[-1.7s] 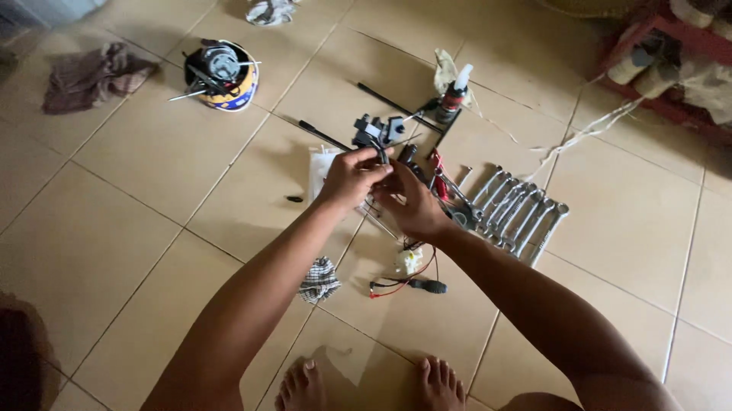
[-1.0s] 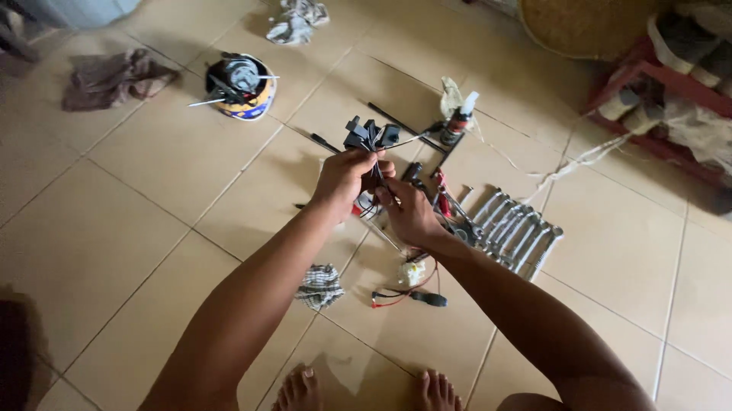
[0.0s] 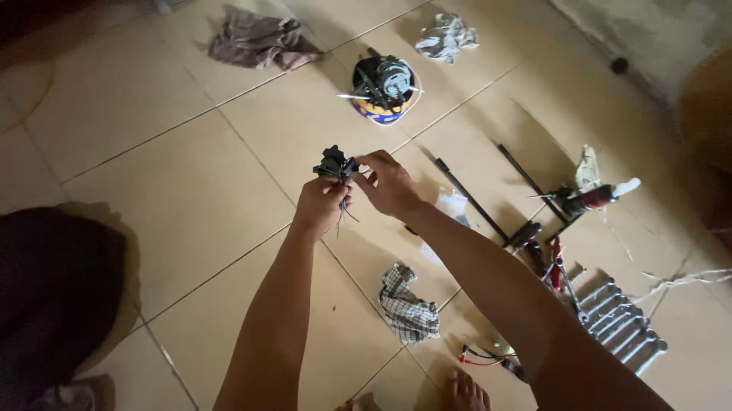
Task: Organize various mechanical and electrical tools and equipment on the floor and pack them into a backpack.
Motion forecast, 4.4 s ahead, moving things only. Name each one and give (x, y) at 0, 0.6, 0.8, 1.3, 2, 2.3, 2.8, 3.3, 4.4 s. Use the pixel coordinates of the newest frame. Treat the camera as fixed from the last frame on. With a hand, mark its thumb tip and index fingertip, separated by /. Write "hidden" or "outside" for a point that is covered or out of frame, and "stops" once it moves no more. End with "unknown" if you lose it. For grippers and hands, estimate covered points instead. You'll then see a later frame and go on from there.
bundle of black capacitors with wires: (335, 167) (342, 163) (344, 152) (311, 146) (326, 131) (331, 127) (336, 133) (346, 133) (343, 138)
black-handled scissors: hidden hidden hidden (373, 75) (374, 128) (380, 168) (397, 160) (387, 188) (387, 190)
left hand: (344, 186)/(347, 183) (348, 176)/(350, 186) (349, 171)/(345, 180) (319, 162)/(325, 162) (342, 146)/(344, 149) (347, 143)/(351, 140) (354, 155)/(357, 150) (357, 153)/(360, 145) (356, 161)/(364, 163)
right hand: (358, 176)/(358, 159) (358, 181)/(356, 184) (358, 173)/(356, 177) (372, 125)/(378, 106) (388, 140)/(382, 152) (394, 176)/(381, 178) (404, 188)/(393, 191) (397, 210)/(398, 204) (388, 225)/(400, 227)

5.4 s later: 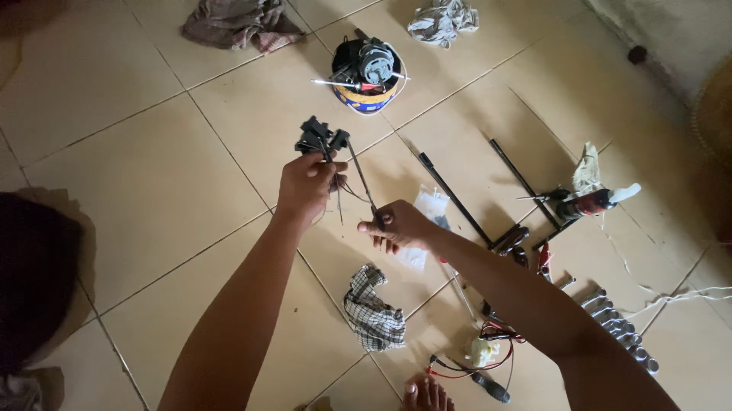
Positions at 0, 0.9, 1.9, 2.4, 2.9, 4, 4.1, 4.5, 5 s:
bundle of black capacitors with wires: (320, 140) (280, 150) (297, 148) (323, 168) (387, 193) (438, 181) (442, 179) (441, 174) (413, 247)
black-handled scissors: (368, 194) (394, 168) stops
brown backpack with green lining: (37, 276) (37, 276) (37, 276) (37, 276) (5, 269) (358, 199) (366, 199) (383, 215) (358, 208)
left hand: (331, 166)/(338, 160) (296, 170)/(298, 168) (303, 163)/(302, 158) (98, 242)/(101, 240) (129, 251)/(107, 242) (294, 170)/(287, 171) (310, 177)/(302, 152) (341, 213)/(347, 161) (288, 188)/(287, 181)
right hand: (360, 228)/(378, 239) (359, 236)/(365, 235) (309, 171)/(293, 180) (320, 178)/(311, 192) (377, 208)/(367, 217) (420, 202)/(422, 209) (422, 199)/(424, 206) (420, 198)/(410, 204) (405, 269)/(414, 251)

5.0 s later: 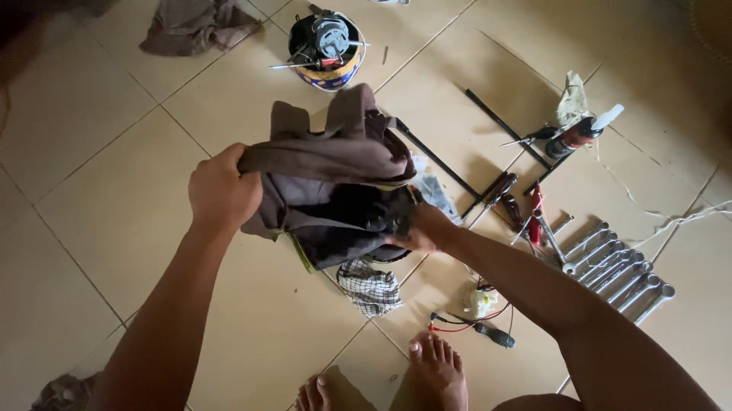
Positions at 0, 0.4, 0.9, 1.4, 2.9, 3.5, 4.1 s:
bundle of black capacitors with wires: (396, 212) (394, 196) (385, 130) (401, 176) hidden hidden (409, 257)
brown backpack with green lining: (329, 183) (282, 144) (306, 165) (294, 166) (275, 142) (297, 158) (297, 176)
checkered cloth: (368, 288) (368, 288) (368, 288) (368, 288) (385, 309) (390, 224) (419, 143)
left hand: (246, 173)/(247, 167) (175, 126)/(183, 104) (223, 142)/(241, 137) (200, 154)/(207, 161) (169, 137)/(175, 104) (234, 173)/(247, 155) (219, 172)/(213, 151)
right hand: (390, 235)/(398, 216) (395, 221)/(402, 216) (359, 157)/(365, 155) (389, 205)/(401, 203) (404, 280)/(399, 270) (393, 231)/(381, 203) (387, 189)/(380, 156)

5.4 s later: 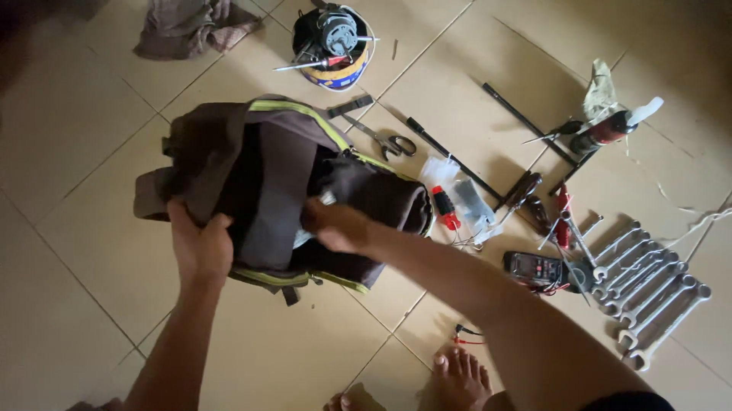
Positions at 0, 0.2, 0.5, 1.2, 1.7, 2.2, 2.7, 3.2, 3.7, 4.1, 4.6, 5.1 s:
bundle of black capacitors with wires: (416, 265) (416, 265) (416, 265) (416, 265) (418, 266) (380, 230) (344, 213) hidden hidden hidden hidden hidden
brown backpack with green lining: (286, 194) (283, 195) (260, 193) (236, 193) (249, 194) (249, 180) (282, 184) (214, 199) (177, 237) (190, 245) (200, 248) (192, 227)
checkered cloth: (311, 223) (322, 206) (451, 154) (471, 174) stops
left hand: (222, 218)/(186, 192) (212, 216)/(179, 193) (183, 214)/(142, 193) (237, 242)/(177, 189) (200, 205)/(182, 177) (208, 203)/(192, 164) (237, 206)/(227, 165) (153, 247)/(149, 218) (159, 314)/(157, 311) (110, 264)/(90, 257) (166, 267)/(140, 268) (185, 275)/(159, 267)
right hand: (324, 223)/(308, 206) (341, 212)/(334, 193) (454, 178)/(451, 163) (351, 156)/(343, 160) (418, 275)/(409, 241) (393, 225)/(394, 235) (347, 216)/(350, 213) (379, 175)/(372, 170) (372, 235)/(371, 225) (372, 217)/(374, 215) (354, 69)/(355, 81) (334, 183)/(336, 180)

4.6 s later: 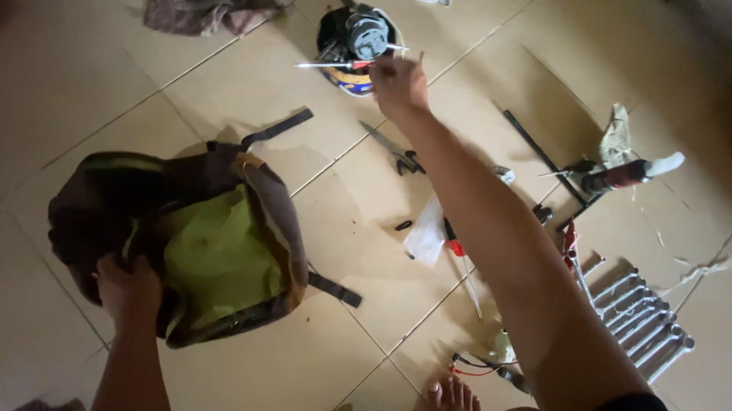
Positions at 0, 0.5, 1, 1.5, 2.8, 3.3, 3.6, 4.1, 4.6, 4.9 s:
brown backpack with green lining: (183, 242) (177, 219) (165, 196) (165, 196) (165, 196) (165, 196) (165, 196) (97, 270) (102, 248) (133, 226)
left hand: (142, 259)/(112, 257) (163, 271)/(134, 258) outside outside outside (26, 350)/(30, 342) (202, 275)/(185, 271) (232, 226)/(228, 221) (248, 209)/(239, 205) (239, 207)/(237, 207)
right hand: (372, 75)/(371, 87) (335, 189)/(337, 186) outside outside outside (34, 369)/(36, 350) (216, 235)/(220, 234) (330, 134)/(332, 137) (350, 136)/(353, 140) (450, 212)/(452, 207)

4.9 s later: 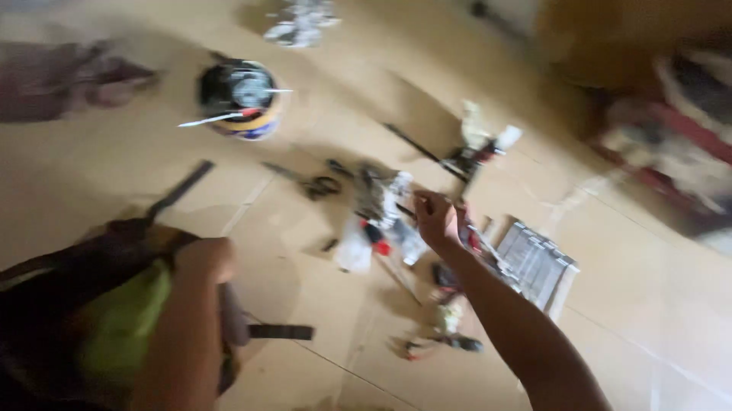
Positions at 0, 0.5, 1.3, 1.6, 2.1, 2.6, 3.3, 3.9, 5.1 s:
brown backpack with green lining: (109, 320) (169, 285) (202, 272) stops
black multimeter: hidden (462, 274) (463, 279) (447, 249) (413, 245) (392, 254) (373, 275) (365, 279) (359, 282)
silver combination wrench: hidden (488, 243) (488, 243) (488, 243) (488, 243) (488, 243) (495, 246) (507, 219) (524, 227)
dark-handled screwdriver: hidden (454, 226) (454, 226) (454, 226) (454, 226) (454, 226) (454, 226) (454, 226) (449, 246)
left hand: (222, 260)/(219, 261) (249, 225)/(242, 222) (306, 232)/(296, 219) (359, 253)/(348, 227) (430, 242)/(425, 241) (403, 247)/(405, 248) (383, 270)/(380, 272) (375, 275)/(371, 281) (370, 280)/(361, 282)
right hand: (415, 200)/(414, 196) (488, 283)/(492, 259) (469, 289)/(469, 266) (445, 272)/(454, 247) (431, 276)/(433, 259) (484, 283)/(493, 269) (506, 253)/(502, 241) (512, 234)/(508, 229) (473, 246)/(475, 245)

